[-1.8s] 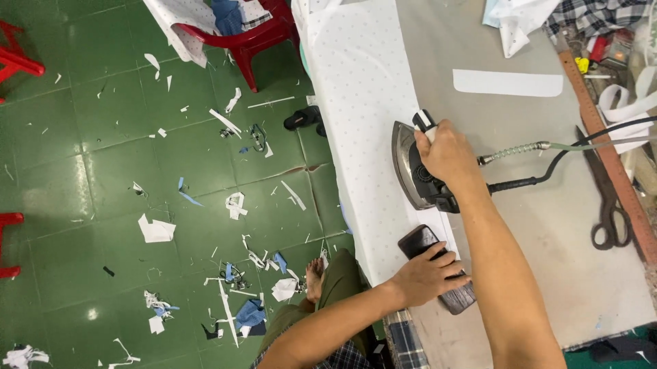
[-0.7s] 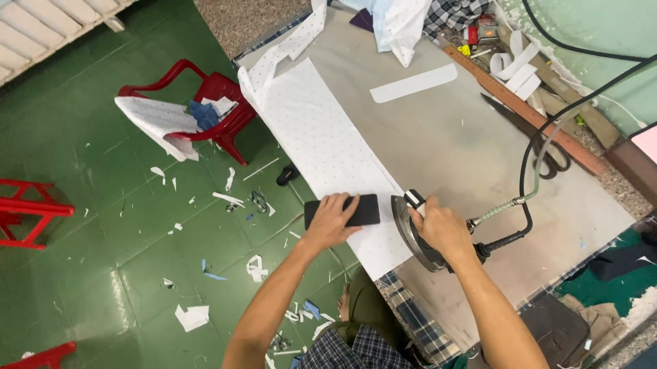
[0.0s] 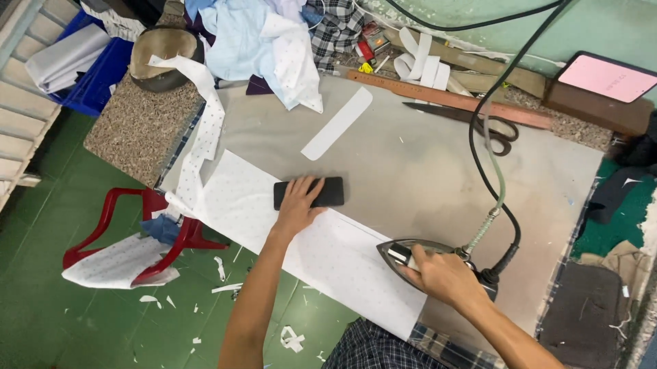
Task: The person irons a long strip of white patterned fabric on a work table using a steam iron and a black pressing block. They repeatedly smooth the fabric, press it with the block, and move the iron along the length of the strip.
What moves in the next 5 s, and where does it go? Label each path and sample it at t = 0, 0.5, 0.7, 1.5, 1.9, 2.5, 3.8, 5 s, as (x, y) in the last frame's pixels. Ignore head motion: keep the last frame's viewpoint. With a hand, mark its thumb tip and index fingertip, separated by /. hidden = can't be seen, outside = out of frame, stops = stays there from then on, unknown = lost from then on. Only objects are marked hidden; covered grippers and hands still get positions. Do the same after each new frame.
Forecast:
steam iron: (429, 266) (404, 253) (355, 226) (408, 268) (413, 270) (397, 269) (395, 268) (335, 243)
black pressing block: (309, 193) (292, 156) (294, 144) stops
left hand: (326, 208)/(324, 180) (308, 168)/(301, 141) (305, 158)/(304, 131) (304, 160)/(302, 135) (362, 288)/(372, 256) (342, 230)/(332, 227) (347, 242)/(348, 218) (277, 208)/(278, 183)
right hand: (404, 272)/(418, 263) (377, 255)/(397, 247) (348, 210)/(366, 212) (411, 238)/(432, 253) (412, 241)/(432, 254) (383, 249)/(403, 249) (381, 246)/(401, 249) (337, 214)/(352, 231)

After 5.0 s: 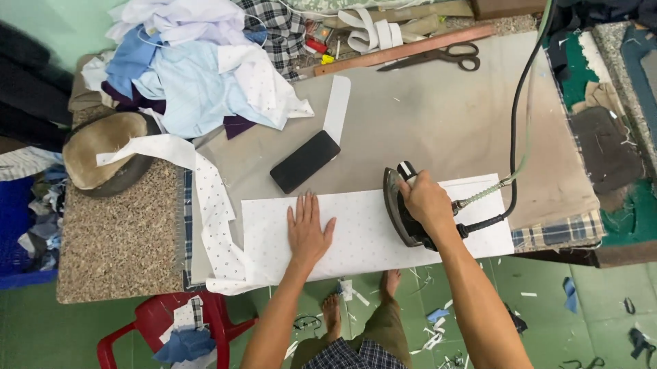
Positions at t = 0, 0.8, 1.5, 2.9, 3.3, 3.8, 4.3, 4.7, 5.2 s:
steam iron: (413, 208) (405, 205) (406, 209) (406, 211) (405, 209) (400, 207) (400, 196) stops
black pressing block: (305, 161) (305, 161) (305, 161) (302, 159) (308, 166) (343, 208) stops
left hand: (335, 218)/(316, 197) (297, 218)/(276, 199) (297, 219)/(275, 200) (309, 190)/(290, 165) (320, 179)/(306, 155) (350, 222)/(355, 195) stops
right hand: (400, 183)/(418, 190) (397, 181)/(419, 189) (399, 181)/(420, 188) (403, 213)/(421, 192) (404, 221)/(421, 192) (394, 189)/(412, 196) (396, 177)/(412, 187) stops

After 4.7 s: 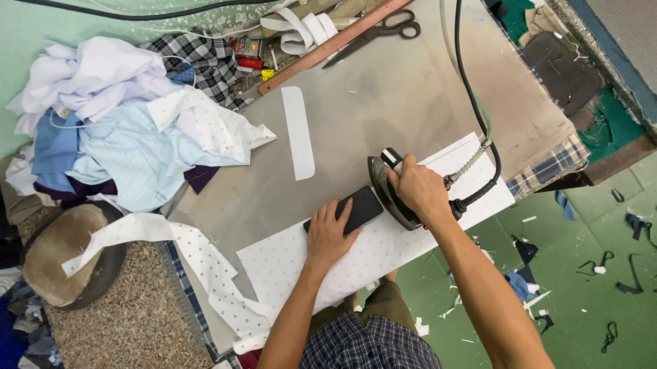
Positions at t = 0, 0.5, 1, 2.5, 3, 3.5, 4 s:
steam iron: (400, 192) (401, 192) (401, 193) (485, 139) (484, 162) (490, 154) (498, 138)
black pressing block: (344, 214) (344, 214) (343, 214) (408, 178) (409, 178) (422, 171) (423, 169)
left hand: (360, 228)/(351, 201) (360, 229)/(352, 202) (360, 228)/(352, 202) (425, 193)/(416, 167) (425, 193)/(422, 166) (434, 187)/(433, 161) (434, 186)/(434, 159)
right hand: (388, 172)/(408, 175) (387, 173)/(408, 175) (387, 171)/(407, 175) (478, 112)/(496, 121) (480, 133)/(493, 142) (488, 128)/(503, 140) (495, 111)/(511, 123)

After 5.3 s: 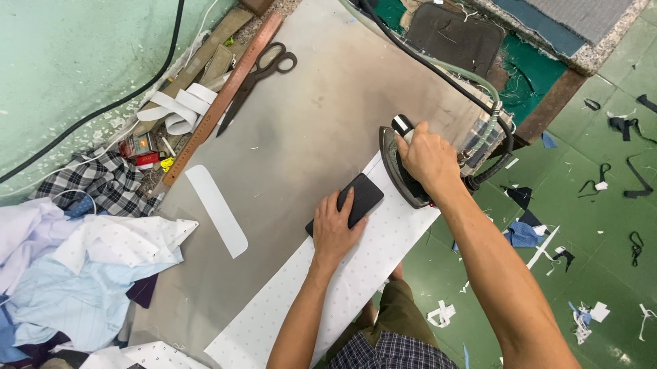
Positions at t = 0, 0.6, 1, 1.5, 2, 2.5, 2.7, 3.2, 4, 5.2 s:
steam iron: (412, 167) (412, 152) (394, 93) (392, 88) (390, 89) (351, 87) (353, 87) (388, 173) (356, 221) (435, 131)
black pressing block: (345, 207) (344, 206) (401, 155) (360, 196) (300, 170) (277, 166) (277, 166) (277, 166) (277, 167) (303, 301)
long white patterned fabric strip: (347, 261) (347, 261) (347, 261) (325, 294) (326, 290) (333, 266) (338, 262) stops
left hand: (365, 217)/(351, 190) (365, 216)/(354, 190) (422, 162)/(415, 133) (381, 199)/(364, 173) (330, 185)/(318, 152) (453, 161)/(412, 158) (461, 162)/(420, 154) (330, 256)/(300, 260) (288, 183)/(260, 165) (324, 297)/(297, 308)
right hand: (396, 139)/(418, 142) (394, 128)/(418, 128) (368, 78)/(387, 67) (358, 80)/(380, 63) (363, 86)/(381, 65) (319, 82)/(335, 62) (322, 77)/(336, 62) (379, 196)/(367, 178) (335, 253)/(337, 231) (434, 148)/(429, 122)

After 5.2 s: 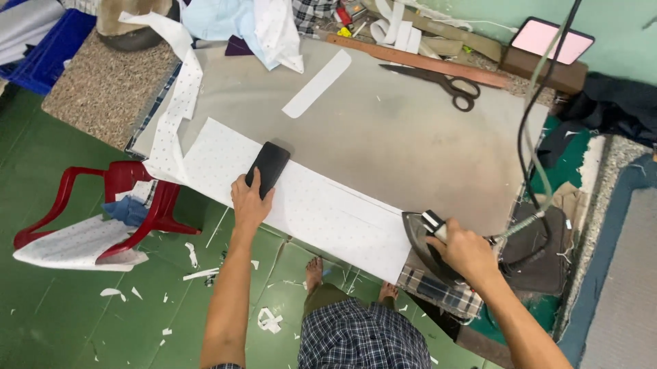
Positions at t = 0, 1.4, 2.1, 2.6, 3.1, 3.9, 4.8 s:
steam iron: (441, 247) (397, 212) (337, 193) (316, 184) stops
black pressing block: (265, 172) (249, 168) (232, 142) (231, 156) stops
left hand: (271, 189)/(257, 170) (259, 180)/(243, 164) (240, 155)/(225, 138) (301, 219)/(286, 204) (393, 245)/(372, 223) (379, 248)/(365, 222) (383, 245)/(372, 223)
right hand: (426, 242)/(448, 234) (388, 215)/(394, 199) (350, 204)/(326, 185) (293, 184)/(297, 156) (419, 223)/(422, 216) (372, 265)/(368, 264) (423, 219)/(425, 211)

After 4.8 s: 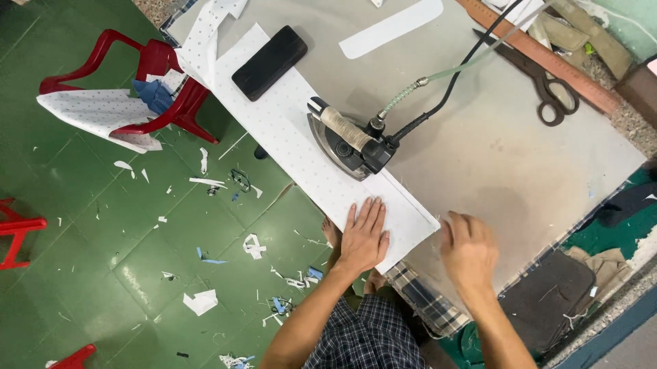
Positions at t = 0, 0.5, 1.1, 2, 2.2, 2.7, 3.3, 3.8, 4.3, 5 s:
steam iron: (347, 141) (345, 143) (364, 165) (351, 157) (348, 159) (348, 157) (350, 158) (352, 157) (382, 181) (411, 213)
left hand: (388, 231)/(386, 205) (391, 231)/(385, 203) (405, 255)/(394, 225) (406, 260)/(393, 231) (410, 226)/(392, 205) (415, 220)/(397, 204) (437, 249)/(426, 258) (431, 246)/(406, 211) (441, 273)/(426, 238) (473, 307)/(479, 284)
right hand: (443, 222)/(449, 216) (329, 127)/(341, 119) (340, 148)/(359, 141) (325, 138)/(350, 133) (324, 140)/(346, 133) (323, 141)/(344, 135) (324, 138)/(346, 133) (321, 140)/(350, 132) (356, 161)/(382, 159) (388, 194)/(412, 194)

